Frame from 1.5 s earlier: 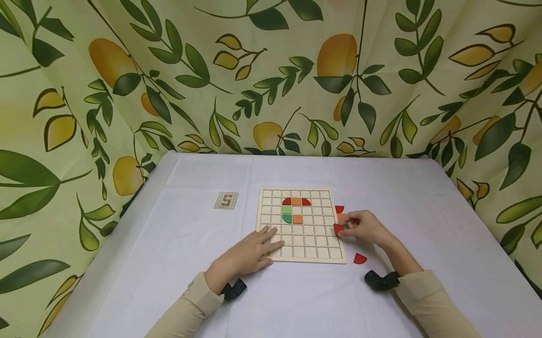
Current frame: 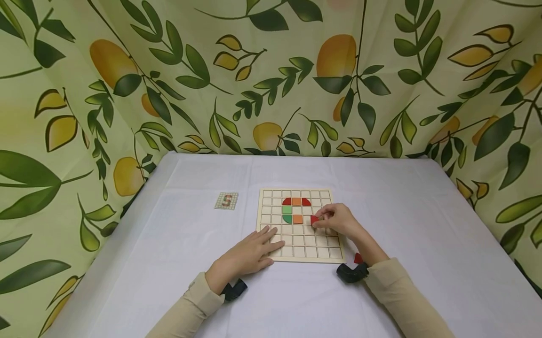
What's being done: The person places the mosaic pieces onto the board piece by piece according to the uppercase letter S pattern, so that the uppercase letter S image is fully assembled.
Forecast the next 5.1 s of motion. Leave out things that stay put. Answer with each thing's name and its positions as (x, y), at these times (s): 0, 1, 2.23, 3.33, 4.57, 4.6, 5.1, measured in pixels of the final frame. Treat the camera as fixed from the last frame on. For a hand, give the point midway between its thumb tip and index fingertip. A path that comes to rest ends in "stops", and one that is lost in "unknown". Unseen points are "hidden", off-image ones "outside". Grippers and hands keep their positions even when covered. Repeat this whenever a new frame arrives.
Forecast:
right hand: (318, 224) (310, 222) (311, 222) (328, 225) (348, 230) stops

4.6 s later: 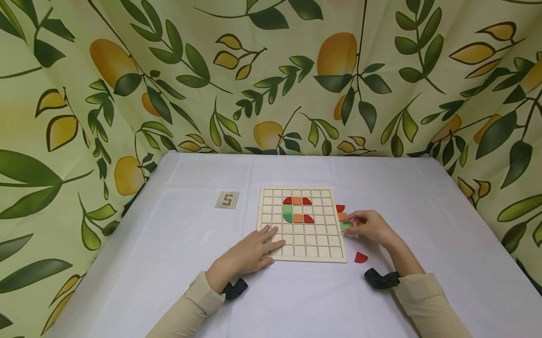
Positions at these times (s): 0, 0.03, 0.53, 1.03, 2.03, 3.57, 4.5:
light green square tile: (345, 226) (345, 226) (345, 227) (346, 228) (344, 226) (323, 226) (313, 228)
right hand: (348, 230) (349, 230) (352, 231) (353, 232) (352, 229) (329, 229) (319, 231)

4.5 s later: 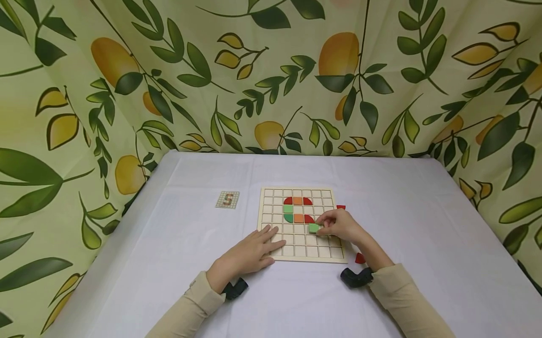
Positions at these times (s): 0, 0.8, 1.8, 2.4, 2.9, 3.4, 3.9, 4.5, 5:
right hand: (320, 231) (317, 232) (317, 232) (321, 231) (329, 234) (337, 237) (348, 245) (355, 253) (360, 258)

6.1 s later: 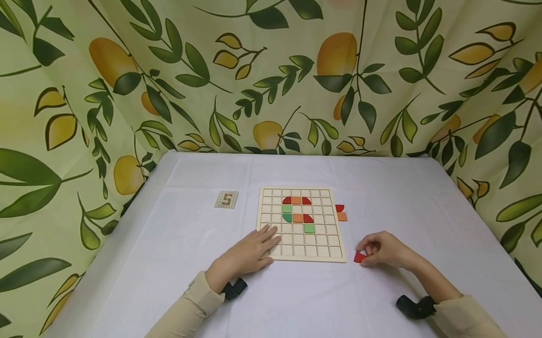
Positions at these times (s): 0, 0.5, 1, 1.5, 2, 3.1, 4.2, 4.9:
red quarter-circle tile: (359, 257) (359, 257) (359, 256) (357, 254) (353, 253) (343, 249) (333, 246) (328, 243)
right hand: (363, 262) (363, 263) (363, 262) (361, 260) (357, 257) (346, 253) (337, 250) (332, 247)

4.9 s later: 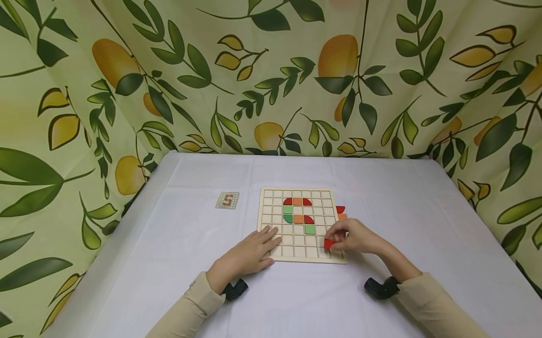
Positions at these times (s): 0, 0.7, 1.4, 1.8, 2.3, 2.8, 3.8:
red quarter-circle tile: (329, 244) (323, 242) (318, 241) (315, 241) (312, 241) stops
right hand: (333, 248) (325, 246) (322, 246) (319, 245) (315, 244) stops

